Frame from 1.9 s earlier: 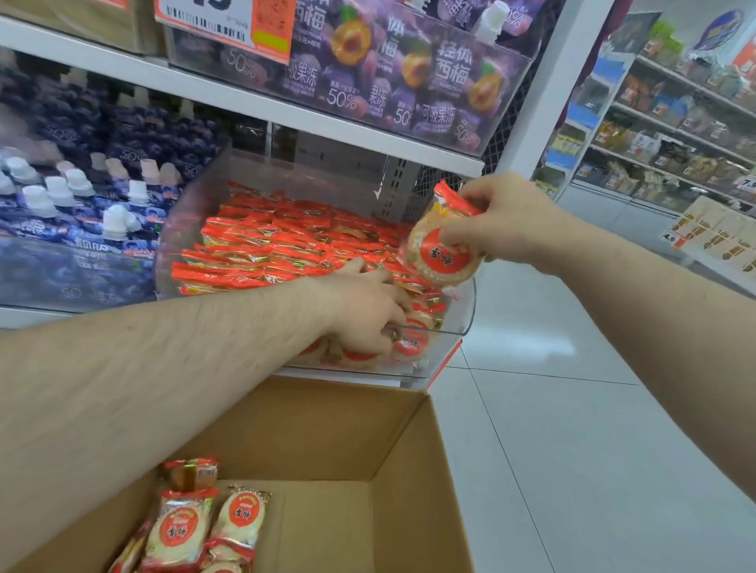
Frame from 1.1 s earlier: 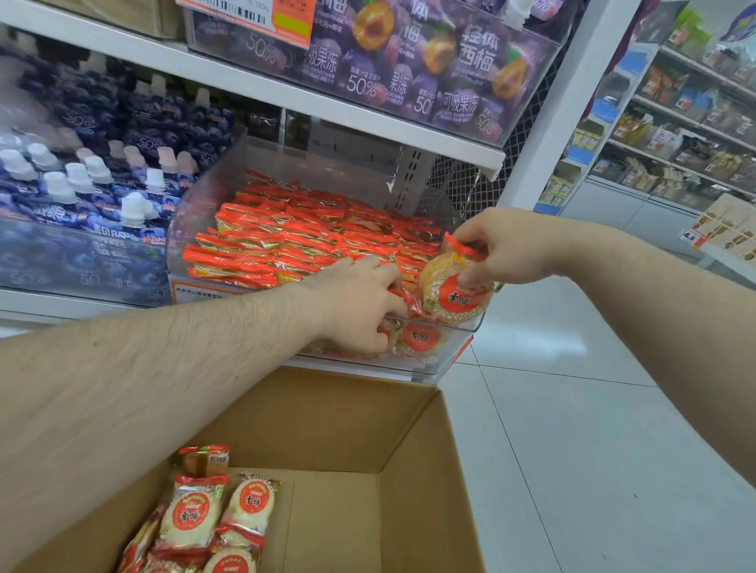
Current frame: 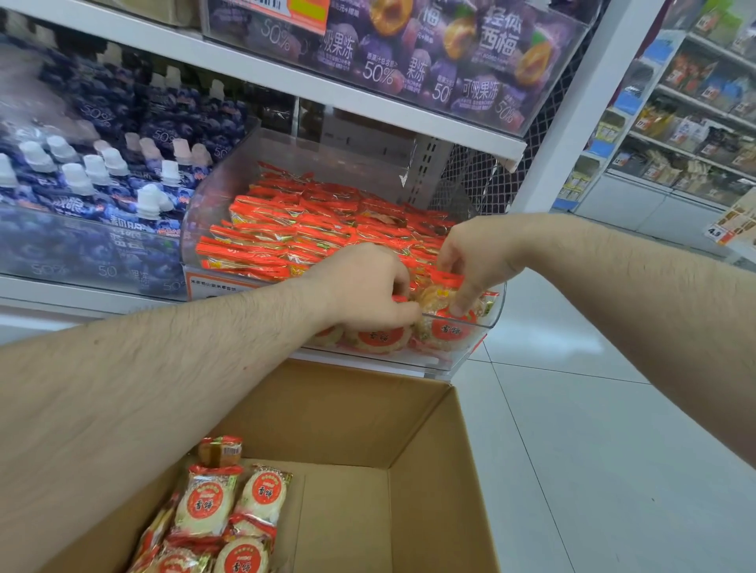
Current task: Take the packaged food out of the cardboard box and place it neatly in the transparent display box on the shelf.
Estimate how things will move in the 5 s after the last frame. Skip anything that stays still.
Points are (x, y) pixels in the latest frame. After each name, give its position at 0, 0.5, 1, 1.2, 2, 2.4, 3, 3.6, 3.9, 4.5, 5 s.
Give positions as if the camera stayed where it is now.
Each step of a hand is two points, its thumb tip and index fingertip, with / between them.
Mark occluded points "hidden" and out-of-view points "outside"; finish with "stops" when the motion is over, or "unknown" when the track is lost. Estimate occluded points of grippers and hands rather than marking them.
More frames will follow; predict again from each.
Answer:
red-trimmed rice cracker packet: (446, 317) (442, 323) (444, 323) (443, 326) (443, 327) (442, 328) (436, 341) stops
left hand: (420, 305)/(394, 308) (405, 292)/(399, 302) (432, 275)/(440, 281) (435, 283)/(425, 288) (421, 270)/(425, 277) (423, 280)/(428, 283) (435, 300)/(431, 305) (448, 303)/(415, 318) (414, 332)/(410, 321) (289, 534)/(303, 518) (291, 559)/(296, 554)
right hand: (442, 314)/(436, 281) (446, 317)/(454, 295) (466, 297)/(466, 293) (479, 294)/(463, 299) (453, 313)/(447, 291) (449, 306)/(442, 296) (440, 315)/(443, 302) (446, 297)/(456, 305) (438, 309)/(434, 311) unknown

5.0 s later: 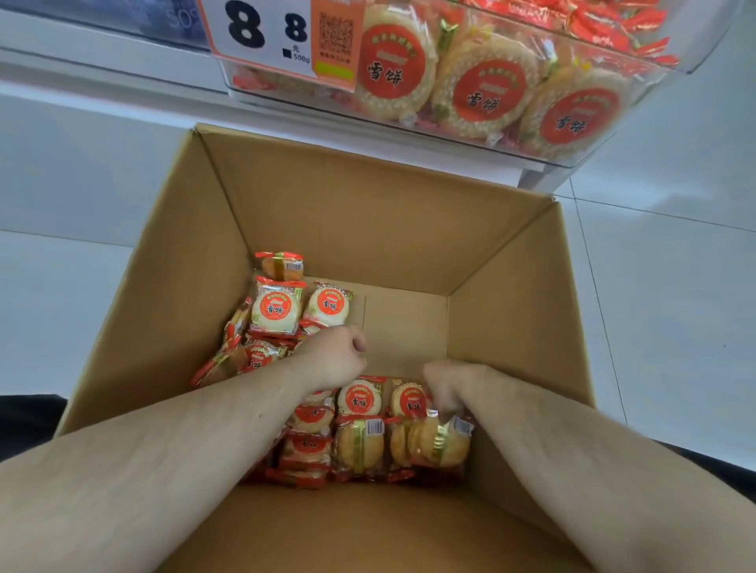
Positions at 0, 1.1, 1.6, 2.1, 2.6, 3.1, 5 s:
red-trimmed rice cracker packet: hidden (327, 339) (285, 213) (351, 111) (380, 82) outside outside
red-trimmed rice cracker packet: (441, 442) (443, 427) (391, 220) (339, 184) hidden hidden hidden
left hand: (360, 356)/(365, 353) (320, 339)/(307, 298) (294, 182)/(305, 183) (353, 146)/(364, 120) (376, 116)/outside outside outside
right hand: (443, 422)/(440, 404) (427, 411)/(430, 384) (428, 263)/(431, 235) (404, 205)/(398, 156) (402, 95)/(441, 68) outside outside

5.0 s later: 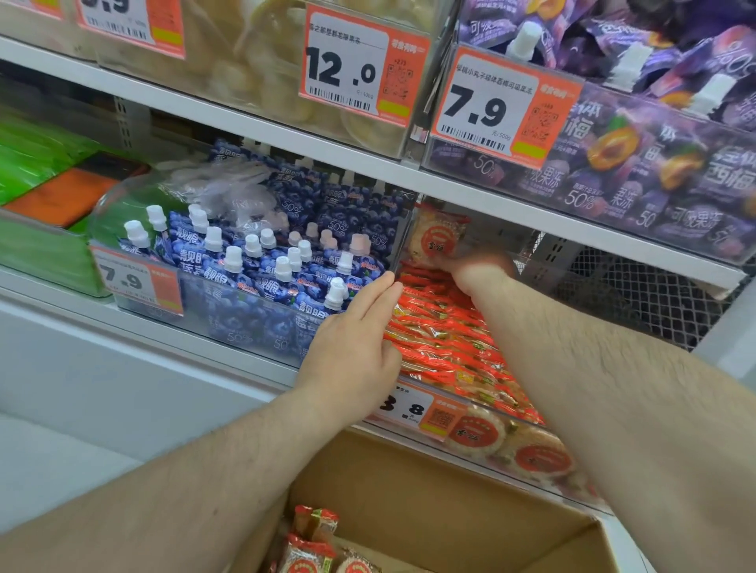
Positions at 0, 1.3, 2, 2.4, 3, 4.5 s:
red-trimmed rice cracker packet: (304, 561) outside (345, 563) (324, 567) (322, 555) (501, 395)
red-trimmed rice cracker packet: outside outside outside outside outside (488, 443)
left hand: (391, 337)/(402, 275) outside/(350, 554) outside/(344, 528) outside/(337, 509) outside/(326, 513) (456, 385)/(445, 324)
right hand: (425, 251)/(451, 272) outside (356, 545)/(342, 551) outside outside (503, 415)/(495, 396)

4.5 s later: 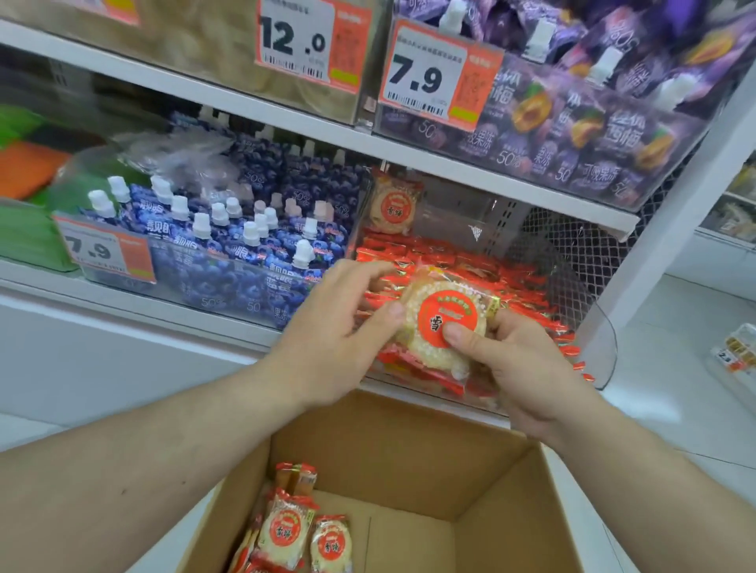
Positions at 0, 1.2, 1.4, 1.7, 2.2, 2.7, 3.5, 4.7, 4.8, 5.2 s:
red-trimmed rice cracker packet: (445, 320) (389, 214) stops
red-trimmed rice cracker packet: outside outside outside outside outside outside outside outside (386, 542) (474, 479)
red-trimmed rice cracker packet: outside outside outside outside outside outside outside (311, 501) (326, 472) (377, 420)
left hand: (405, 306)/(398, 266) (342, 277)/(350, 227) (348, 275)/(352, 232) (366, 300)/(367, 261) (320, 472)/(336, 472) (319, 512)/(331, 513) (307, 541)/(306, 510) (313, 476)/(316, 456) (327, 451)/(327, 433) (366, 391)/(375, 378)
right hand: (444, 331)/(440, 322) (388, 218)/(401, 231) (399, 229)/(400, 236) (393, 229)/(424, 234) (358, 467)/(356, 468) outside outside outside/(369, 571) (394, 548)/(403, 536) (493, 492)/(472, 472)

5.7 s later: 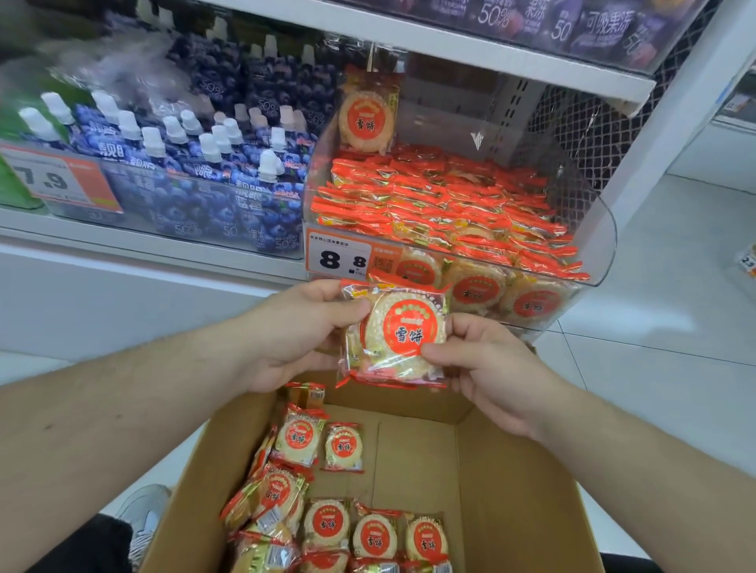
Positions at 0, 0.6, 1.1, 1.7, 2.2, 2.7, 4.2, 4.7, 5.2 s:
red-trimmed rice cracker packet: (405, 332) (401, 341) (429, 150) (372, 126) (365, 132) (370, 132) (372, 139) stops
red-trimmed rice cracker packet: hidden hidden hidden hidden hidden hidden (257, 495) (264, 494) (302, 442)
left hand: (372, 306)/(383, 302) (408, 352)/(410, 322) (325, 231)/(316, 180) (328, 239)/(310, 166) (331, 249)/(312, 167) (340, 260)/(337, 192) (328, 404)/(332, 391) (319, 407)/(327, 389) (314, 429)/(314, 406)
right hand: (411, 356)/(408, 344) (403, 352)/(406, 322) (424, 167)/(434, 153) (371, 141)/(394, 147) (368, 143)/(384, 155) (366, 146)/(412, 144) (356, 396)/(363, 396) (226, 504)/(243, 484) (321, 443)/(310, 415)

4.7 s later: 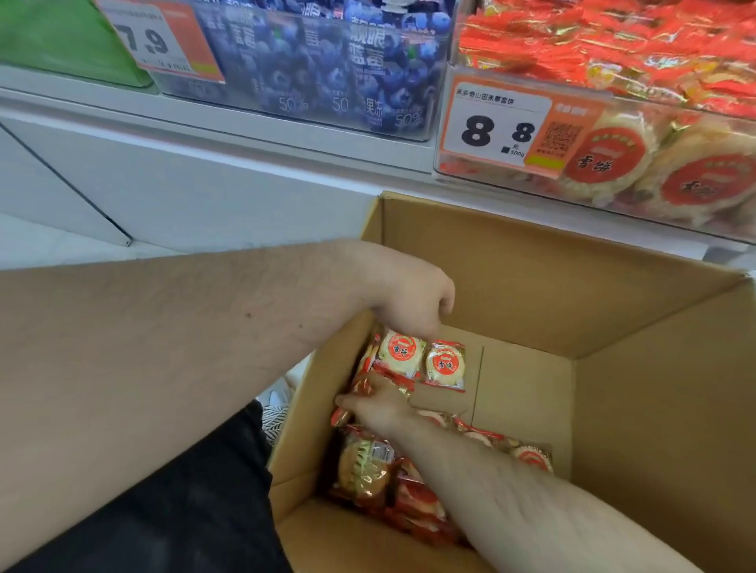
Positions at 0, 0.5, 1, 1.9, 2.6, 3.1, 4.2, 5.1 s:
red-trimmed rice cracker packet: (369, 396) (420, 359) (396, 351) (414, 298) (479, 267) (541, 242) hidden hidden
red-trimmed rice cracker packet: hidden (374, 402) (374, 402) (570, 311) (723, 239) (649, 224) (699, 124) outside
left hand: (440, 324)/(447, 305) (437, 347)/(433, 322) (426, 344)/(427, 315) (430, 275)/(423, 268) (493, 225)/(500, 230) (556, 188)/(603, 208) (673, 111)/(610, 95) (495, 142)/(498, 16)
right hand: (336, 400)/(349, 384) (444, 364)/(427, 331) (371, 460)/(389, 429) (576, 329)/(582, 292) (629, 288)/(716, 232) (661, 284)/(647, 240) (627, 186)/(619, 180) outside

